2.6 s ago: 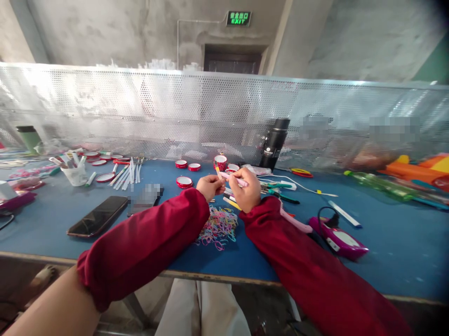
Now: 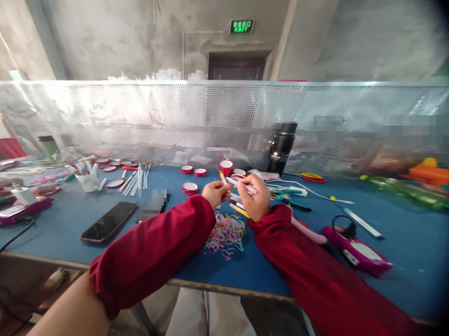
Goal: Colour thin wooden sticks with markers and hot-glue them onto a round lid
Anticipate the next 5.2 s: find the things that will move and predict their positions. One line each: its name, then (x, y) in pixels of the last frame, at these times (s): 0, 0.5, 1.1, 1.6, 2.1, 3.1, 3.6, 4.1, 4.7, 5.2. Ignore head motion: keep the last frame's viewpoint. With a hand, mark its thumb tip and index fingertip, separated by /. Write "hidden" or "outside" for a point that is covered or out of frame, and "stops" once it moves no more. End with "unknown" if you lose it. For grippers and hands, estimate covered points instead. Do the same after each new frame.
thin wooden stick with coloured bands: (223, 178) (227, 178) (228, 181) (214, 174) (263, 211) (267, 221) (230, 187) (234, 189) (237, 191) (244, 191)
pink marker: (241, 186) (247, 179) (241, 176) (240, 174) (215, 196) (223, 206) hidden hidden hidden hidden
left hand: (234, 184)/(229, 189) (237, 184)/(235, 188) (235, 187)/(234, 189) (222, 176)/(222, 180) (273, 216)/(277, 230) (277, 229)/(279, 244) (238, 189)/(239, 196) (243, 193)/(243, 198) (247, 199)/(246, 201) (248, 198)/(248, 203)
right hand: (238, 184)/(239, 186) (245, 178)/(241, 175) (241, 182)/(234, 181) (242, 179)/(245, 166) (220, 197)/(221, 196) (225, 195)/(231, 202) (265, 155)/(265, 162) (277, 184)/(278, 191) (241, 189)/(241, 197) (245, 191)/(238, 193)

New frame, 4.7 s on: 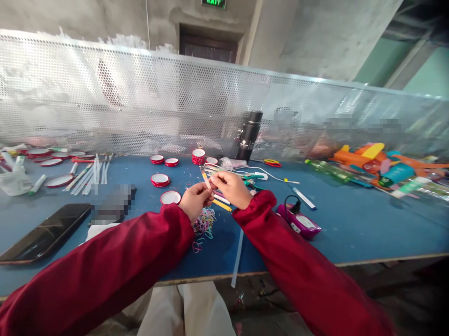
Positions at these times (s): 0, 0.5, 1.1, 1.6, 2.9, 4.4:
left hand: (217, 188)/(215, 189) (217, 187)/(217, 191) (215, 186)/(219, 190) (213, 185)/(213, 188) (209, 188)/(210, 193) (208, 193)/(210, 198)
right hand: (211, 178)/(211, 185) (214, 180)/(208, 182) (215, 180)/(209, 182) (212, 183)/(216, 188) (210, 185)/(212, 189) (211, 189)/(215, 193)

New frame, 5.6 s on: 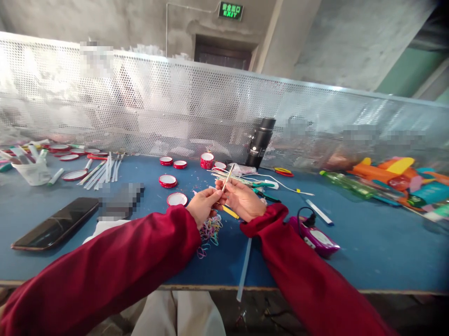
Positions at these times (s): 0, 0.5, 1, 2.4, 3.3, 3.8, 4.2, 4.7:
thin wooden stick with coloured bands: (228, 177) (224, 176) (215, 182) (218, 174) (214, 173) (219, 177) (221, 181) (219, 178)
left hand: (225, 190)/(226, 197) (226, 190)/(223, 197) (219, 185)/(216, 185) (221, 182)/(221, 181) (220, 182)/(221, 183) (226, 185)/(226, 186) (227, 188)/(228, 188) (224, 181)/(224, 182)
right hand: (226, 183)/(224, 184) (225, 183)/(223, 185) (217, 190)/(217, 189) (221, 187)/(224, 190) (267, 173)/(261, 176) (275, 216)/(269, 213) (274, 222)/(268, 214) (271, 213)/(261, 199)

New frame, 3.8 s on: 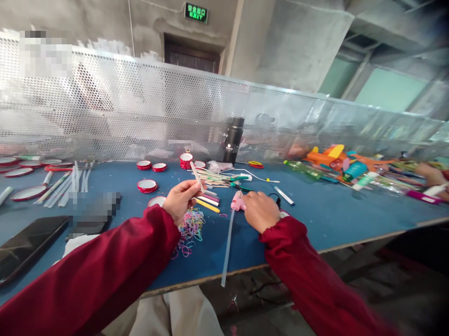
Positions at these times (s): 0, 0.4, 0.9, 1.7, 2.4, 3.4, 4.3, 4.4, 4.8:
thin wooden stick with coloured bands: (197, 176) (199, 180) (196, 177) (191, 171) (195, 180) (171, 176) stops
pink hot glue gun: (239, 202) (237, 200) (235, 194) (218, 172) (219, 177) hidden (185, 198) stops
left hand: (203, 183)/(204, 184) (204, 185)/(206, 185) (201, 179)/(202, 180) (198, 179)/(196, 179) (186, 168)/(190, 169) (167, 160)/(173, 159) (170, 162)/(176, 161) stops
right hand: (250, 205)/(245, 203) (250, 211)/(244, 204) (246, 202)/(237, 191) (202, 183)/(207, 180) (202, 186)/(208, 185) unknown

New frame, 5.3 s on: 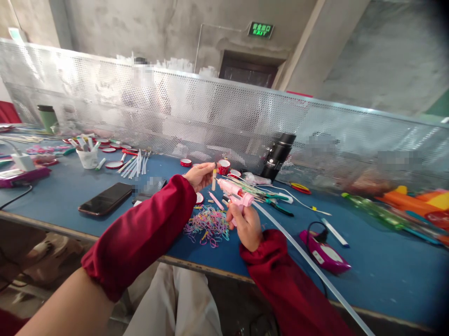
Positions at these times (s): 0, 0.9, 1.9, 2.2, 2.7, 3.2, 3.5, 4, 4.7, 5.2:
left hand: (215, 165)/(219, 166) (215, 164)/(219, 165) (211, 162)/(215, 162) (210, 162)/(214, 162) (209, 161)/(213, 160) (208, 160)/(211, 159) (208, 159)/(211, 159) (207, 159)/(211, 159) (210, 162)/(214, 162) (210, 162)/(214, 162)

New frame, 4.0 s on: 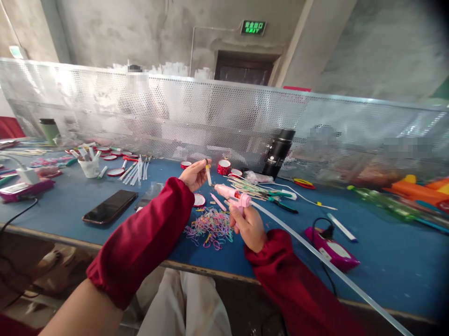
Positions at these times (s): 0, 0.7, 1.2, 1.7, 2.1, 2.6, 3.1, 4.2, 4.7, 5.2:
thin wooden stick with coloured bands: (208, 174) (210, 177) (210, 177) (212, 178) (212, 180) (213, 182) (213, 181) (212, 180) (211, 177) (209, 176)
left hand: (206, 161)/(210, 161) (209, 164)/(213, 164) (209, 164)/(212, 163) (211, 166)/(214, 165) (212, 167)/(215, 167) (214, 169)/(217, 169) (213, 169)/(216, 168) (212, 167)/(215, 166) (210, 165)/(213, 164) (208, 163)/(211, 163)

